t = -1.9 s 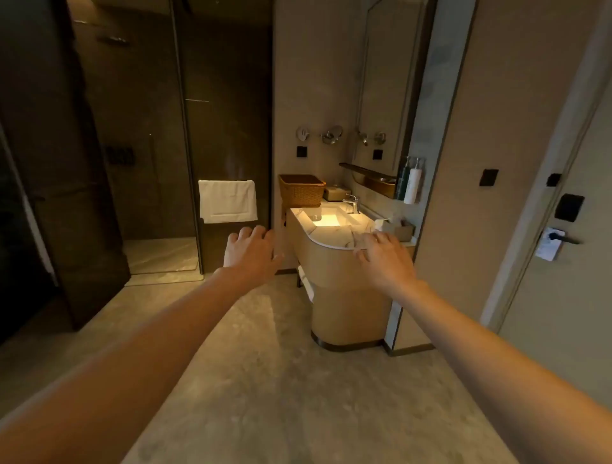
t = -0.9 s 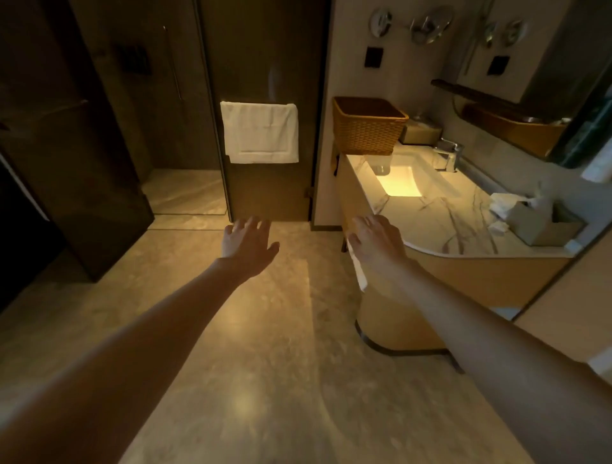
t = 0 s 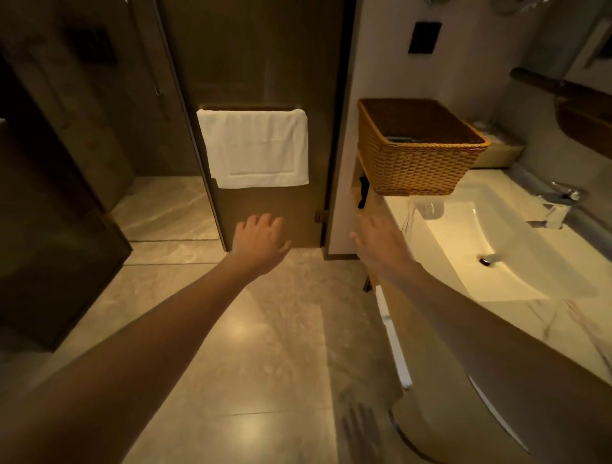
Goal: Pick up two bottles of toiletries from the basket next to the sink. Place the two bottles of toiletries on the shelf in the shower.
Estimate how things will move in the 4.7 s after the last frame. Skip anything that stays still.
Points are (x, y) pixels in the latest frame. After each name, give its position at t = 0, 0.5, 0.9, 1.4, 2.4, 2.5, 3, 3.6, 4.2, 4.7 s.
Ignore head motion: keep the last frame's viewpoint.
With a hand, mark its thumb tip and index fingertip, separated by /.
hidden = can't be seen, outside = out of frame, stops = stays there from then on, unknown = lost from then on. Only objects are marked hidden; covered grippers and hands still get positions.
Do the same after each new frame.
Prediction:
dark green body cleanser pump bottle: hidden (396, 146) (396, 146) (396, 146) (394, 148) (395, 144) (392, 128) (391, 75) (303, 65) (170, 123)
dark green body cleanser pump bottle: hidden (399, 152) (399, 152) (399, 152) (395, 149) (394, 151) (393, 142) (410, 67) (330, 58) (214, 108)
left hand: (291, 239)/(281, 217) (300, 154)/(295, 143) (336, 113)/(334, 102) (391, 108)/(394, 98) (410, 152)/(413, 146) (412, 148)/(417, 140) (409, 131)/(412, 122) (404, 76)/(404, 59) (313, 57)/(298, 35) (180, 106)/(153, 88)
right hand: (355, 231)/(360, 218) (354, 151)/(360, 143) (389, 113)/(399, 108) (413, 117)/(422, 117) (408, 152)/(433, 163) (410, 151)/(429, 165) (404, 140)/(411, 151) (409, 74)/(430, 64) (322, 53)/(334, 33) (203, 99)/(208, 79)

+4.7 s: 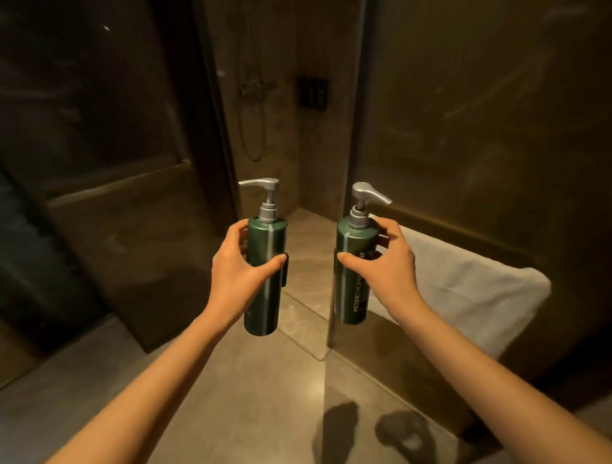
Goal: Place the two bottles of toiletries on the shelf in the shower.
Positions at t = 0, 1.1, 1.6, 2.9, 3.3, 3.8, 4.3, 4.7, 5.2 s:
dark green body cleanser pump bottle: (265, 273) (243, 161) (253, 129) (212, 43) (209, 42) (206, 42) (205, 43) (214, 42) hidden
dark green body cleanser pump bottle: (355, 268) (276, 153) (273, 121) (227, 41) (216, 41) (210, 43) (212, 43) (222, 41) hidden
left hand: (287, 260)/(259, 219) (253, 154)/(240, 139) (261, 126)/(252, 114) (214, 35)/(198, 21) (210, 41)/(197, 25) (212, 54)/(196, 43) (210, 52)/(194, 46) (232, 86)/(223, 81) (271, 159)/(264, 162)
right hand: (337, 255)/(365, 218) (269, 151)/(282, 135) (270, 119)/(282, 110) (223, 30)/(223, 21) (210, 31)/(209, 21) (210, 54)/(209, 44) (212, 55)/(211, 45) (236, 76)/(231, 74) (265, 148)/(259, 152)

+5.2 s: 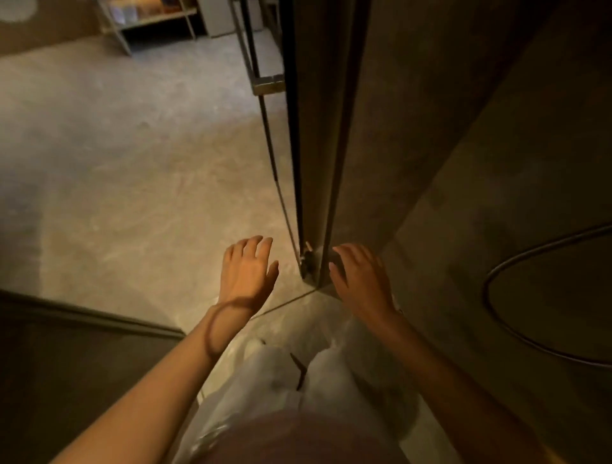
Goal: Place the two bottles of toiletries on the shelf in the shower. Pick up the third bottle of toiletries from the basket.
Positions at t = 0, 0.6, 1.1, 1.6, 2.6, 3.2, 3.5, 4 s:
left hand: (275, 263)/(268, 241) (121, 234)/(110, 219) (78, 152)/(69, 149) (5, 123)/outside outside outside outside outside
right hand: (333, 263)/(336, 248) (164, 222)/(175, 209) (109, 130)/(116, 123) (28, 93)/(33, 93) outside outside outside outside

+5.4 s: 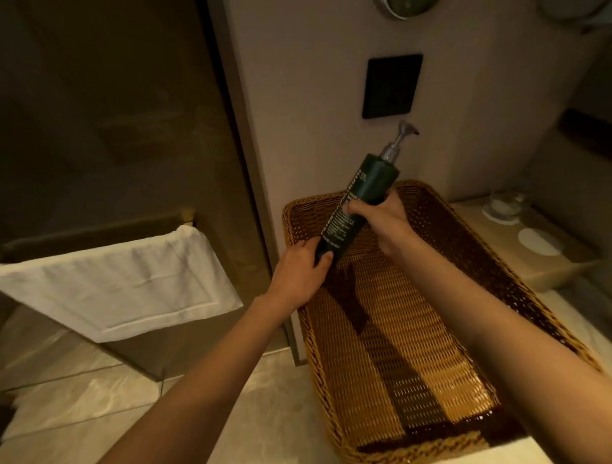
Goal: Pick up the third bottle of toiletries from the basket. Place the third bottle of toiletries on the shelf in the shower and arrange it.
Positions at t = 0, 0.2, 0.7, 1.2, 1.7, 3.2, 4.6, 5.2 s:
dark green shampoo pump bottle: (354, 210) (345, 184) (178, 280) outside outside outside outside outside
left hand: (332, 249)/(327, 236) (302, 230)/(310, 229) (143, 338)/(168, 336) outside outside outside outside outside
right hand: (342, 207)/(365, 183) (326, 192)/(355, 153) (144, 303)/(163, 244) outside outside outside outside outside

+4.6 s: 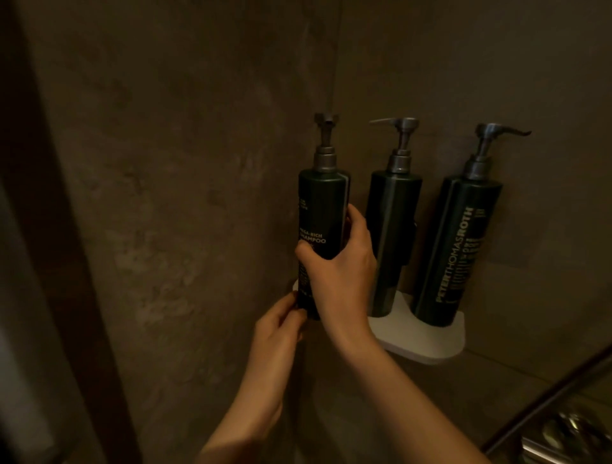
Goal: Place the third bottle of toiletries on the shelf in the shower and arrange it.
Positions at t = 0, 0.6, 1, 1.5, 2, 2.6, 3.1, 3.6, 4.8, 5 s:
dark green body cleanser pump bottle: (390, 241) (390, 241) (390, 241) (384, 233) (373, 229) (383, 233) (384, 232) (384, 233) (375, 232) (375, 231)
dark green shampoo pump bottle: (321, 239) (327, 227) (323, 229) (323, 225) (326, 223) (329, 223) (335, 220) (335, 219) (333, 219) (331, 223)
left hand: (304, 308)/(312, 286) (300, 309)/(306, 270) (311, 296)/(306, 256) (345, 262)/(307, 221) (347, 254)/(309, 211) (340, 252)/(309, 209) (343, 249)/(318, 205) (340, 244)/(315, 205) (344, 245)/(316, 208) (376, 250)/(353, 204)
right hand: (295, 242)/(342, 198) (310, 252)/(349, 217) (326, 272)/(344, 230) (349, 264)/(406, 225) (352, 247)/(407, 211) (357, 246)/(411, 213) (358, 246)/(412, 217) (356, 246)/(410, 218) (355, 247)/(406, 219) (406, 247)/(450, 212)

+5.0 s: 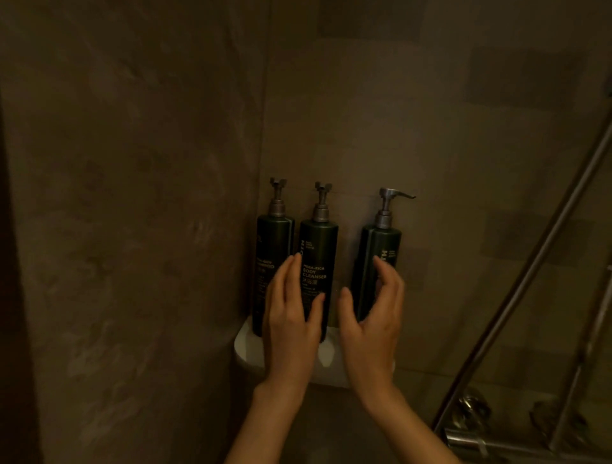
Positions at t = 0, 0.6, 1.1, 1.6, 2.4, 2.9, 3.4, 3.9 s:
left hand: (319, 294)/(295, 254) (331, 301)/(301, 260) (337, 301)/(304, 262) (334, 300)/(303, 263) (334, 301)/(302, 264) (333, 301)/(301, 263) (333, 301)/(302, 264) (334, 326)/(315, 290)
right hand: (345, 289)/(375, 256) (352, 296)/(388, 270) (348, 302)/(385, 271) (351, 302)/(382, 272) (353, 302)/(381, 272) (353, 302)/(380, 272) (353, 302)/(381, 273) (372, 321)/(397, 289)

